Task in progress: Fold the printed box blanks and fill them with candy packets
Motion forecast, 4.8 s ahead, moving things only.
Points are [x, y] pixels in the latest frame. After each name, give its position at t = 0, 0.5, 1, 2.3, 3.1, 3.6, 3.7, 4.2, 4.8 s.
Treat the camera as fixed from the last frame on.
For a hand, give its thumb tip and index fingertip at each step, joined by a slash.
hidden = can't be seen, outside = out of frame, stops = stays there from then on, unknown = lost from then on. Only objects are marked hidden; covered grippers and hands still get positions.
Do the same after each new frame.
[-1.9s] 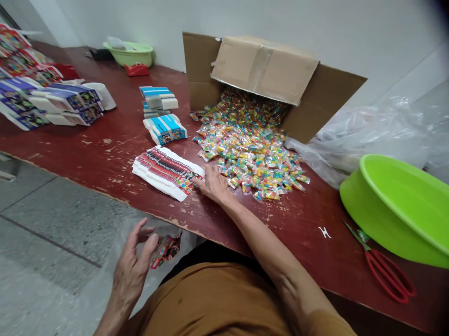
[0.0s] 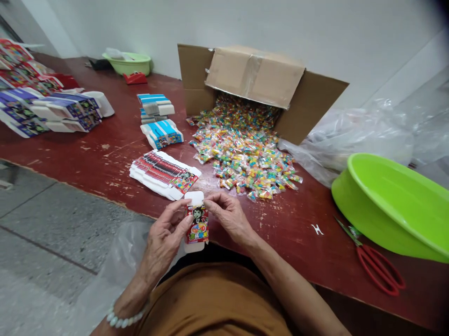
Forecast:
red printed candy box: [197, 224] [198, 230] [195, 237] [192, 244] [188, 246] [193, 241] [192, 239] [192, 247] [192, 247]
clear candy packet: hidden hidden hidden [224, 184] [199, 210] [196, 220] [191, 222] hidden hidden
left hand: [197, 216]/[190, 203] [198, 217]/[190, 199] [193, 209]/[204, 207] [199, 229]/[197, 219] [198, 246]/[198, 230] [202, 242]/[201, 218] [201, 236]/[200, 217] [198, 224]/[201, 223] [195, 216]/[200, 218]
right hand: [203, 203]/[205, 207] [201, 208]/[204, 207] [195, 217]/[199, 217] [226, 190]/[218, 178] [205, 202]/[204, 201] [197, 212]/[197, 213] [199, 217]/[197, 219] [192, 229]/[194, 218] [194, 226]/[197, 229]

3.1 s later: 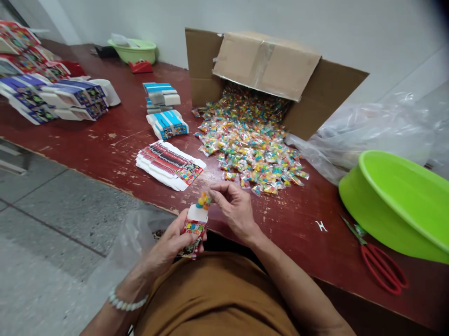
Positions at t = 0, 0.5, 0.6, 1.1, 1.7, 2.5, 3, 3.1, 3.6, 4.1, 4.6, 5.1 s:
red printed candy box: [194, 233] [197, 229] [197, 227] [196, 234] [196, 235] [177, 235] hidden hidden hidden hidden hidden hidden
red printed candy box: [190, 173] [190, 173] [190, 173] [190, 173] [190, 173] [190, 173] [187, 173] [188, 173] [199, 223] [202, 203] [204, 219] [196, 219]
clear candy packet: [204, 200] [201, 210] [196, 211] hidden hidden hidden hidden hidden hidden hidden hidden hidden
left hand: [202, 234]/[202, 220] [206, 231]/[206, 208] [205, 225]/[204, 207] [203, 213]/[205, 213] [200, 205]/[205, 209] [181, 210]/[186, 202] [154, 212]/[146, 202] [155, 202]/[143, 190] [215, 226]/[215, 236] [217, 208]/[210, 202] [205, 206]/[196, 203] [197, 201]/[198, 198]
right hand: [210, 192]/[210, 192] [203, 202]/[202, 203] [203, 207]/[202, 209] [197, 218]/[198, 208] [199, 216]/[202, 219] [187, 210]/[188, 199] [192, 169]/[201, 162] [200, 163]/[203, 162] [202, 194]/[200, 187] [209, 195]/[209, 202] [205, 196]/[207, 201] [202, 199]/[203, 202]

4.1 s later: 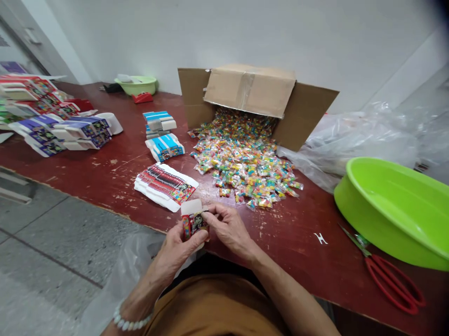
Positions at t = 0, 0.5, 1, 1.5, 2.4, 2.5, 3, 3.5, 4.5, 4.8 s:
red printed candy box: [194, 224] [195, 241] [186, 241] [189, 240] [194, 253] [191, 264] [169, 267] [187, 260] [187, 254] [187, 254]
clear candy packet: hidden hidden hidden hidden [221, 194] [221, 192] [210, 213] [203, 233] hidden hidden
left hand: [209, 228]/[203, 222] [197, 227]/[190, 224] [189, 222]/[192, 219] [190, 221]/[202, 215] [202, 244]/[201, 234] [198, 252]/[199, 246] [175, 272]/[182, 267] [198, 258]/[201, 243] [195, 228]/[203, 237] [187, 217]/[203, 227]
right hand: [201, 215]/[202, 222] [198, 217]/[201, 221] [195, 220]/[196, 223] [196, 220]/[198, 220] [219, 200]/[214, 194] [226, 195]/[222, 190] [211, 208]/[206, 205] [201, 227]/[201, 234] [191, 240]/[190, 229] [194, 237]/[189, 240]

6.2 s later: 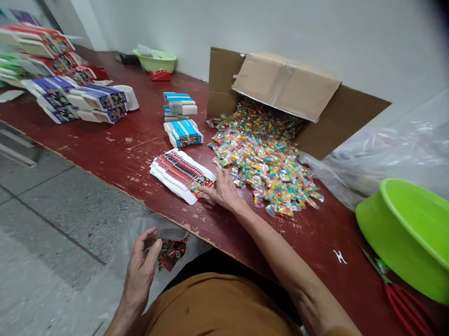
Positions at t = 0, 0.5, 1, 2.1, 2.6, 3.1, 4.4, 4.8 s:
red printed candy box: [200, 187] [201, 210] [211, 253] [216, 245] [212, 246] [215, 247] [185, 289] [208, 249]
left hand: [160, 237]/[155, 230] [173, 219]/[168, 202] [225, 253]/[222, 254] [218, 226]/[210, 220] [210, 218]/[223, 225] [215, 221]/[219, 209] [184, 301]/[185, 289] [220, 248]/[216, 235]
right hand: [199, 188]/[211, 171] [213, 188]/[217, 188] [219, 219]/[213, 214] [218, 224]/[220, 214] [216, 221]/[215, 223] [222, 229]/[221, 232] [235, 220]/[229, 207] [246, 204]/[241, 199]

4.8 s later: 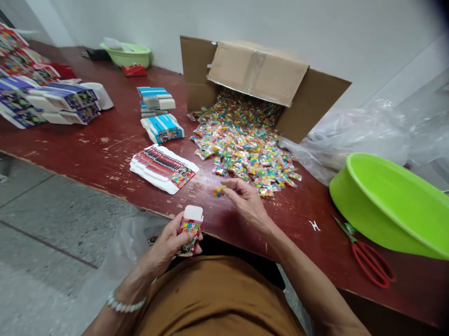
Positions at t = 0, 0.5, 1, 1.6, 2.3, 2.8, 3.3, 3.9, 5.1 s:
red printed candy box: [182, 176] [182, 176] [182, 176] [182, 176] [180, 178] [188, 226] [192, 217] [201, 218] [197, 226]
left hand: [199, 231]/[197, 221] [200, 214]/[206, 215] [190, 203]/[206, 209] [187, 202]/[203, 203] [140, 219]/[137, 210] [197, 226]/[212, 225] [206, 216]/[204, 219] [204, 215]/[193, 203] [196, 208]/[204, 202]
right hand: [222, 188]/[219, 185] [211, 202]/[210, 190] [196, 220]/[191, 222] [190, 228]/[189, 228] [185, 173]/[195, 167] [195, 195]/[197, 194] [197, 207]/[195, 208] [202, 203]/[202, 201] [200, 207]/[202, 209]

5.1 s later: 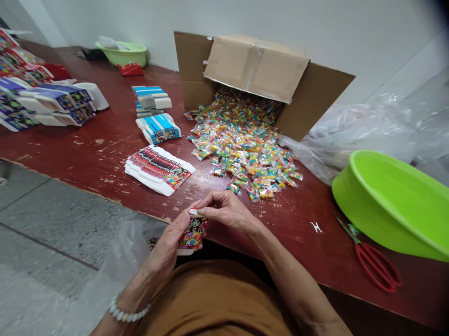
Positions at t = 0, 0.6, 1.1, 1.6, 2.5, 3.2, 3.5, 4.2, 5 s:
red printed candy box: [192, 232] [191, 233] [167, 274] [183, 247] [187, 242] [185, 246] [181, 247] hidden hidden
red printed candy box: [177, 177] [177, 177] [177, 177] [177, 177] [177, 177] [177, 177] [177, 177] [175, 179] [191, 229]
clear candy packet: hidden hidden hidden [194, 214] [195, 227] hidden hidden hidden hidden
left hand: [192, 213]/[201, 205] [193, 221]/[196, 216] [171, 284]/[172, 270] [193, 246]/[195, 224] [190, 222]/[197, 214] [179, 206]/[199, 206] [176, 207]/[200, 206] [144, 223]/[143, 216] [198, 232]/[212, 229]
right hand: [195, 212]/[199, 213] [217, 199]/[212, 191] [225, 200]/[217, 194] [197, 210]/[196, 207] [201, 219]/[202, 213] [191, 228]/[191, 231] [187, 227]/[190, 230] [180, 176]/[190, 169] [195, 195]/[196, 195]

